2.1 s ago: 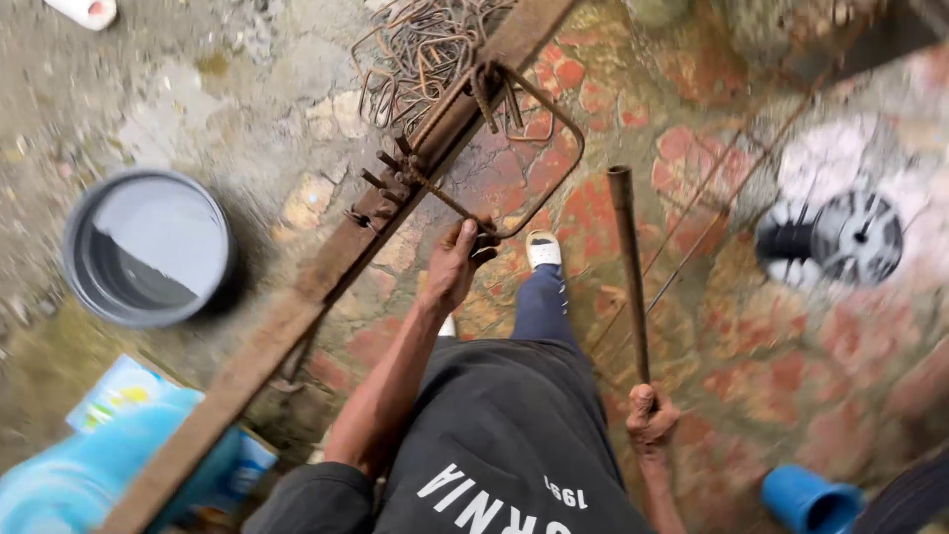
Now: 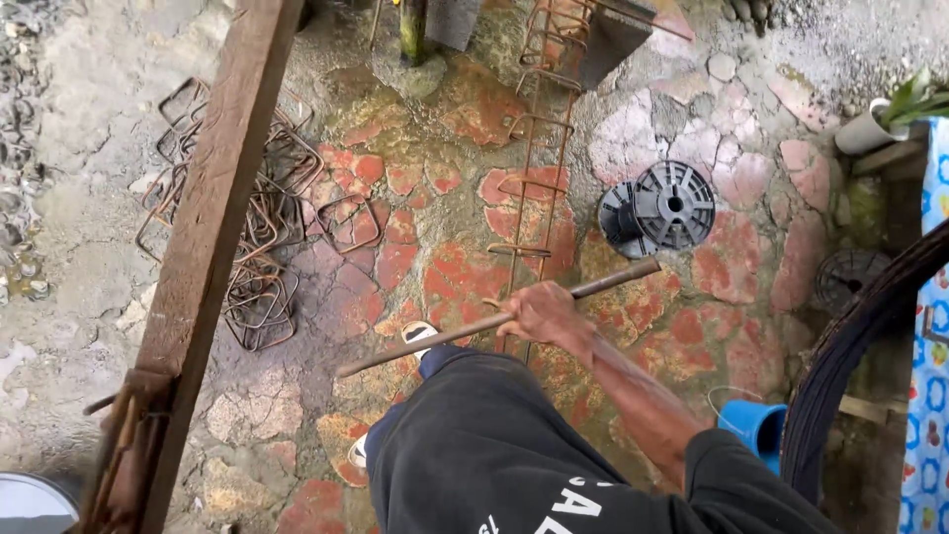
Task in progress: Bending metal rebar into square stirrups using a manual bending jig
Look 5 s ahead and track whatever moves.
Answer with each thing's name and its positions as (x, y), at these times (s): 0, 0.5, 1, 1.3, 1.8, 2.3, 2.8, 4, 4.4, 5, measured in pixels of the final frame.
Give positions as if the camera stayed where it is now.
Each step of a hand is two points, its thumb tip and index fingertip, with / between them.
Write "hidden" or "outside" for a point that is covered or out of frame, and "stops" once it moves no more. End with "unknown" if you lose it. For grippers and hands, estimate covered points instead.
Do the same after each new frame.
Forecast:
rusty metal bending pipe: (501, 319) (520, 310) (418, 328) (429, 362) (497, 428) (480, 426) (529, 384) (374, 356) (405, 379) (466, 440)
square rebar stirrup: hidden hidden (151, 488) (124, 513) (258, 501) outside (273, 527) outside outside outside
right hand: (497, 332)/(521, 320) (507, 328)/(528, 315) (468, 327)/(474, 311) (474, 371)/(481, 349) (508, 453)/(525, 442) (536, 498)/(538, 516) (557, 473)/(555, 475) (416, 355)/(451, 339) (447, 365)/(442, 357) (486, 445)/(500, 451)

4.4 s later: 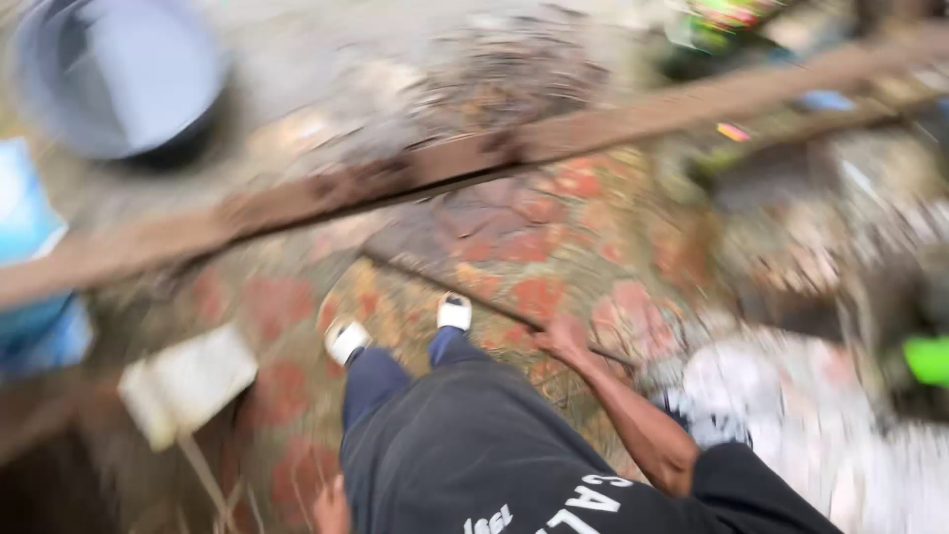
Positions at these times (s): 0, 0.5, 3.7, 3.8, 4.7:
rusty metal bending pipe: (497, 309) (494, 389) hidden (731, 358) (797, 265)
square rebar stirrup: (247, 440) (151, 381) hidden hidden hidden
straight rebar rod: hidden hidden outside (874, 147) (698, 188)
left hand: (339, 464)/(341, 469) (228, 384)/(226, 404) outside (924, 119)/(927, 126) (652, 203)/(642, 206)
right hand: (533, 336)/(531, 329) (499, 408)/(508, 423) unknown

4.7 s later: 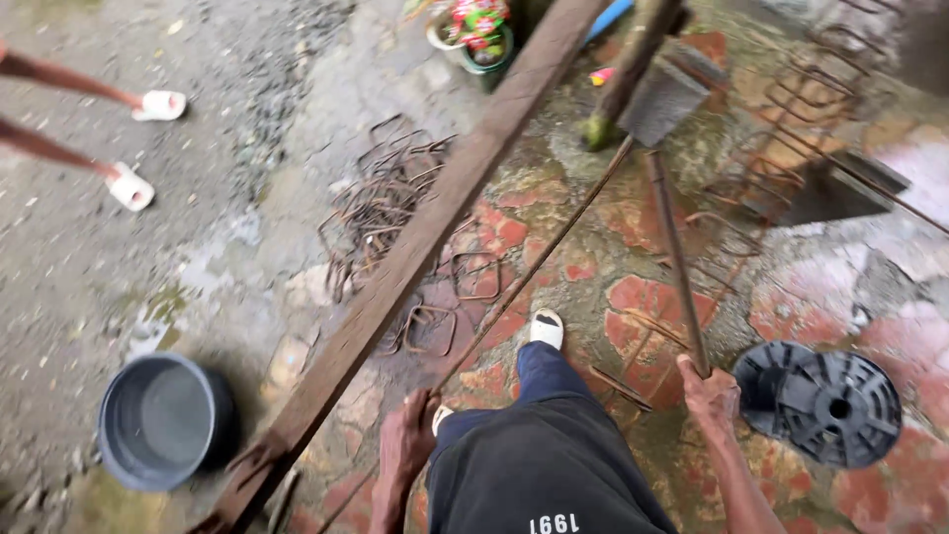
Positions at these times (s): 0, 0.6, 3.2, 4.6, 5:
rusty metal bending pipe: (679, 267) (523, 339) (460, 339) (434, 293) (446, 288)
straight rebar rod: (482, 334) outside outside outside outside
left hand: (435, 401)/(435, 402) outside outside outside outside
right hand: (682, 358)/(695, 383) (531, 424)/(553, 450) (528, 367)/(535, 357) (480, 275)/(475, 257) (489, 273)/(487, 251)

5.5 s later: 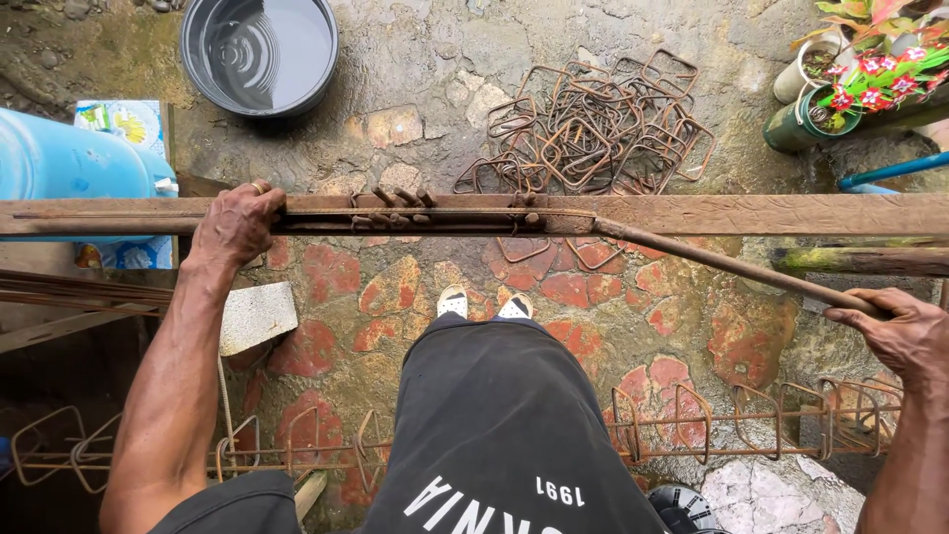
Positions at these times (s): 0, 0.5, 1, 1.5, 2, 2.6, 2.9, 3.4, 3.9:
rusty metal bending pipe: (753, 271) (757, 267) (743, 250) (741, 243) (738, 244) (734, 241) (743, 242) (719, 237) (702, 241)
left hand: (254, 220)/(273, 210) (264, 215)/(270, 210) (265, 215)/(271, 213) (262, 216)/(272, 210) (264, 213)/(273, 207) (263, 213)/(285, 199) (259, 218)/(283, 202) (255, 218)/(276, 201) (305, 253)/(293, 179)
right hand: (828, 307)/(842, 291) (830, 303)/(844, 287) (816, 283)/(833, 263) (796, 271)/(814, 248) (793, 272)/(817, 252) (793, 272)/(809, 253) (786, 271)/(796, 255) (801, 278)/(830, 261) (839, 275)/(848, 280)

